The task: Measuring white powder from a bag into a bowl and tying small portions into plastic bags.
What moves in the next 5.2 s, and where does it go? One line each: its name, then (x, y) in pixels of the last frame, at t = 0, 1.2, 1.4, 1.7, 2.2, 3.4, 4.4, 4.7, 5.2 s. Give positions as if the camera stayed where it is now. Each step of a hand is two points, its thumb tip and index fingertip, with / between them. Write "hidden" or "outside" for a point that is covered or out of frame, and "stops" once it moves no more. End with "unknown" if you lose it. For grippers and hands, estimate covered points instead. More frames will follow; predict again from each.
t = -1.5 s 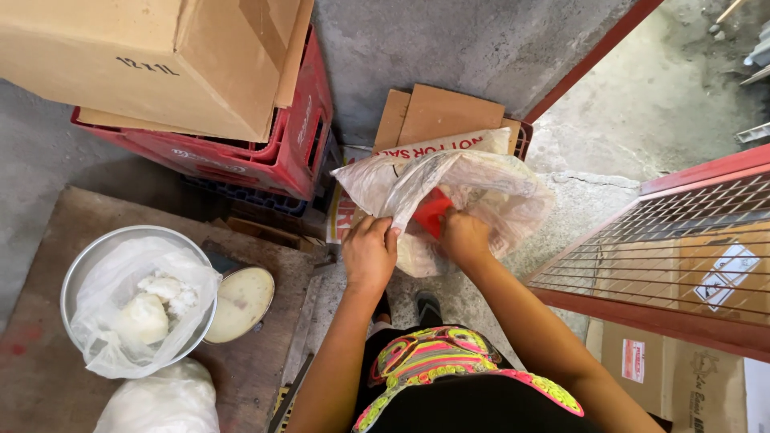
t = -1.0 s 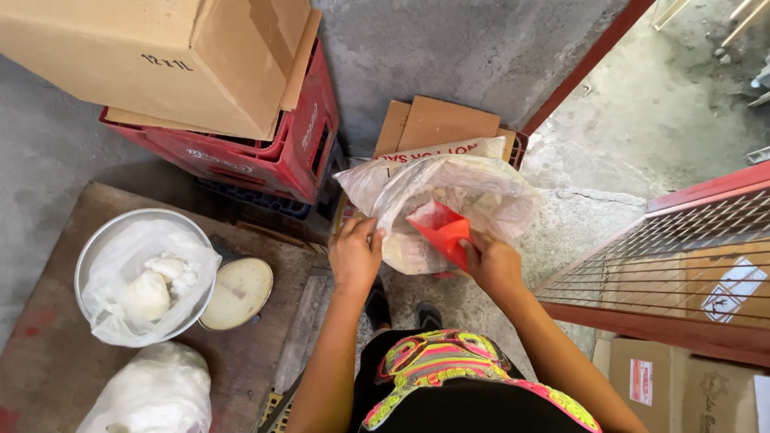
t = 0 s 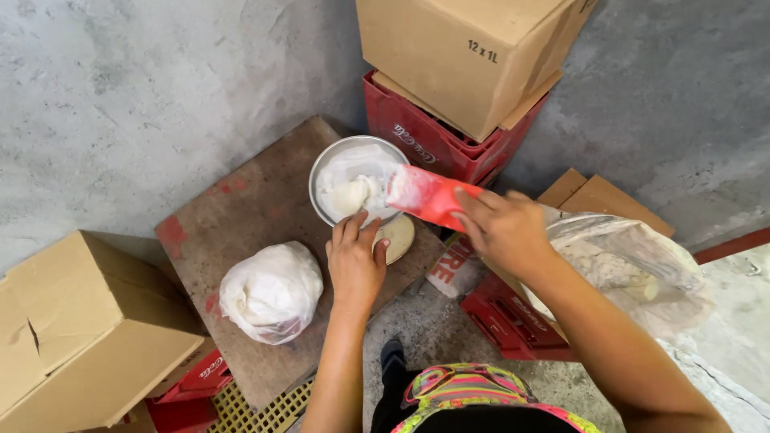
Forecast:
red plastic scoop: (433, 197) (630, 298) (613, 288) (605, 258) (600, 283) stops
small plastic bag of white powder: (359, 189) (359, 189) (359, 189) (359, 189) (359, 189) (370, 200) (367, 185) (373, 201) (395, 193)
left hand: (384, 243)/(377, 221) (574, 281)/(575, 262) (569, 286)/(569, 258) (560, 284)/(558, 255) (399, 254)/(387, 230) (316, 196)/(312, 200) (397, 191)/(360, 159) (375, 194)/(374, 186) (403, 205)/(395, 203)
right hand: (458, 215)/(461, 191) (687, 314)/(690, 307) (659, 299)/(666, 287) (632, 272)/(646, 247) (491, 246)/(490, 211) (414, 148)/(415, 145) (344, 136)/(329, 122) (406, 118)/(392, 110) (410, 126)/(402, 120)

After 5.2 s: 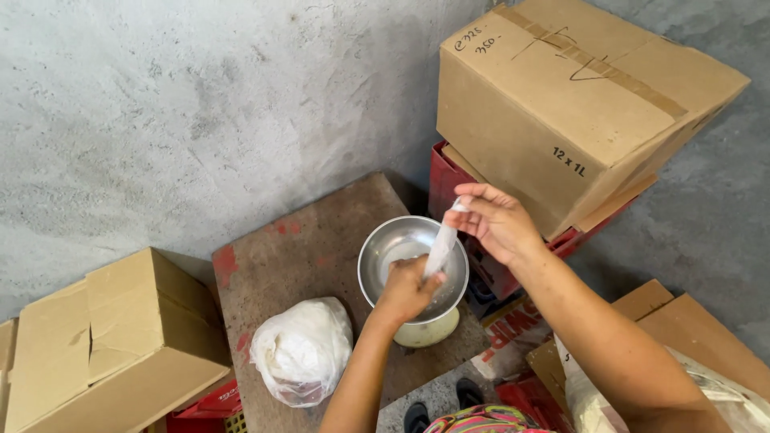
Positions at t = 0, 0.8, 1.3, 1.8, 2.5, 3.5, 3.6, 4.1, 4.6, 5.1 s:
small plastic bag of white powder: (439, 254) (439, 262) (414, 261) (411, 259) (410, 261) (412, 263) (411, 246) (404, 242) (417, 258) (413, 301)
left hand: (443, 273)/(436, 268) (415, 248)/(416, 238) (402, 249)/(409, 234) (406, 247)/(406, 240) (410, 246)/(406, 246) (406, 261)/(401, 259) (405, 257)/(402, 254) (404, 251)/(399, 247) (410, 254)/(403, 253) (408, 313)/(390, 312)
right hand: (467, 199)/(459, 191) (431, 238)/(420, 237) (426, 243)/(425, 224) (414, 260)/(412, 250) (418, 254)/(414, 245) (427, 262)/(415, 242) (414, 265)/(398, 243) (409, 233)/(392, 220) (423, 259)/(433, 235) (424, 292)/(426, 287)

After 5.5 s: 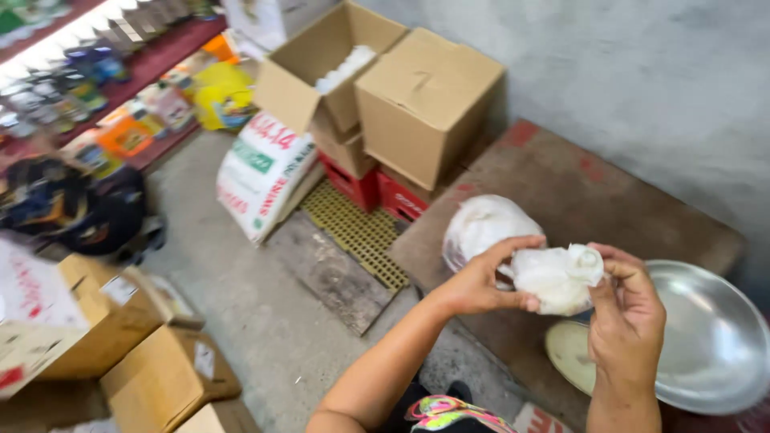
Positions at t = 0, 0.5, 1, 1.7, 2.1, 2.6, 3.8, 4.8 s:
small plastic bag of white powder: (555, 278) (360, 242) (234, 235) (268, 139) (286, 115) (365, 265) stops
left hand: (538, 304)/(540, 240) (343, 252)/(337, 234) (212, 247)/(202, 233) (246, 152)/(238, 147) (262, 117)/(256, 113) (292, 108)/(290, 104) (264, 135)/(262, 124) (287, 214)/(285, 202)
right hand: (591, 272)/(595, 268) (396, 226)/(388, 216) (262, 214)/(256, 206) (292, 127)/(288, 121) (311, 111)/(307, 105) (316, 145)/(304, 132) (265, 132)/(254, 111) (295, 203)/(298, 187)

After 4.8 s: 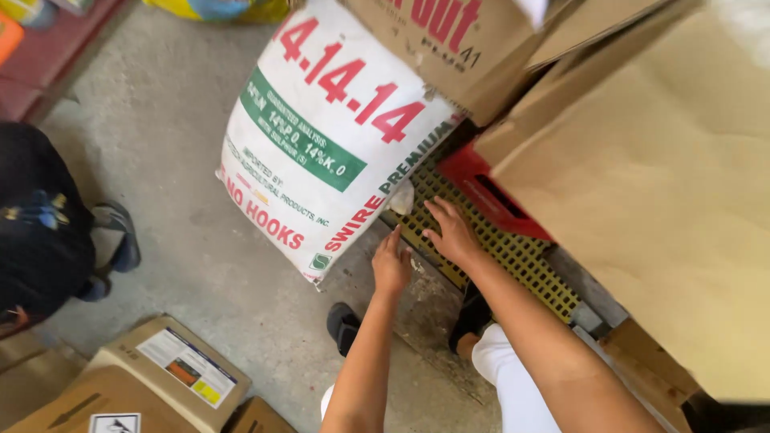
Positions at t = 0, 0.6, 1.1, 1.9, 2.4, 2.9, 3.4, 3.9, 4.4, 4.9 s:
small plastic bag of white powder: (402, 197) (413, 197) (415, 208) (562, 294) outside (746, 126) hidden hidden hidden hidden
left hand: (408, 250)/(399, 225) (416, 208)/(416, 194) (422, 230)/(422, 217) (522, 390)/(550, 330) outside outside outside outside outside outside
right hand: (425, 233)/(427, 200) (421, 201)/(412, 192) (430, 239)/(422, 215) outside/(558, 361) outside (709, 196)/(701, 164) outside outside outside outside

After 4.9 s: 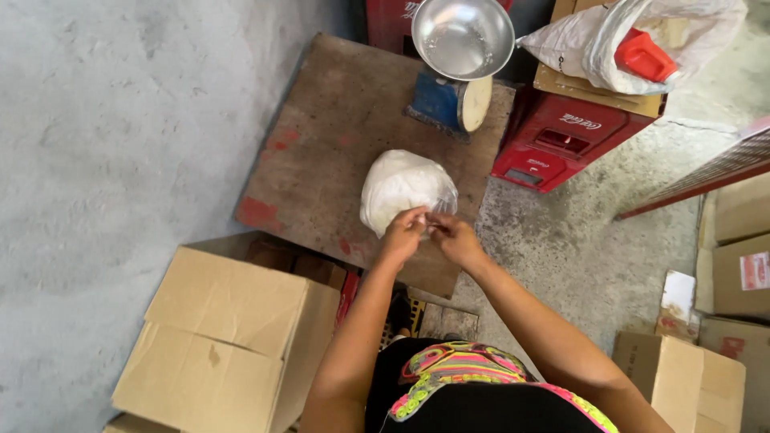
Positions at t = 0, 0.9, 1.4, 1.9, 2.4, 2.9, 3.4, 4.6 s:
empty clear plastic bag: hidden hidden (398, 182) (405, 180) (385, 173) (353, 138) (453, 178) (599, 144)
left hand: (426, 219)/(430, 210) (388, 196)/(388, 193) (396, 169)/(392, 167) (376, 155)/(374, 156) (327, 156)/(321, 148) (326, 151)/(324, 135) (424, 182)/(418, 166) (575, 138)/(573, 131)
right hand: (428, 229)/(425, 215) (413, 199)/(416, 184) (413, 193)/(418, 161) (437, 185)/(435, 186) (443, 190)/(439, 197) (441, 198)/(442, 197) (463, 175)/(455, 173) (627, 145)/(617, 142)

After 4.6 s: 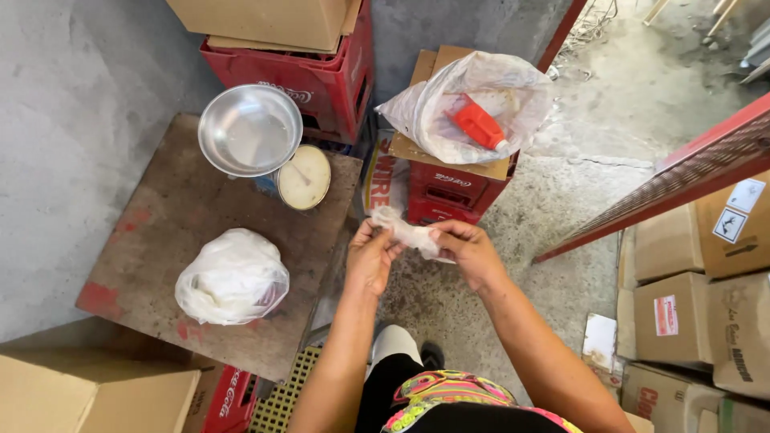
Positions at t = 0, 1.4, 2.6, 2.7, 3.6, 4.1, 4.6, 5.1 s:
empty clear plastic bag: (410, 235) (400, 234) (378, 344) (382, 342) (378, 364) (375, 363) (376, 367) (376, 357)
left hand: (389, 229)/(386, 222) (363, 276)/(364, 275) (387, 372)/(376, 372) (376, 383)/(366, 377) outside/(368, 420) (384, 401)/(377, 399) (382, 415)/(371, 410) (372, 425)/(362, 411)
right hand: (433, 235)/(429, 232) (408, 194)/(400, 206) (350, 306)/(349, 318) (356, 309)/(350, 317) (376, 333)/(363, 337) (347, 331)/(341, 340) (345, 329)/(341, 337) (366, 318)/(338, 329)

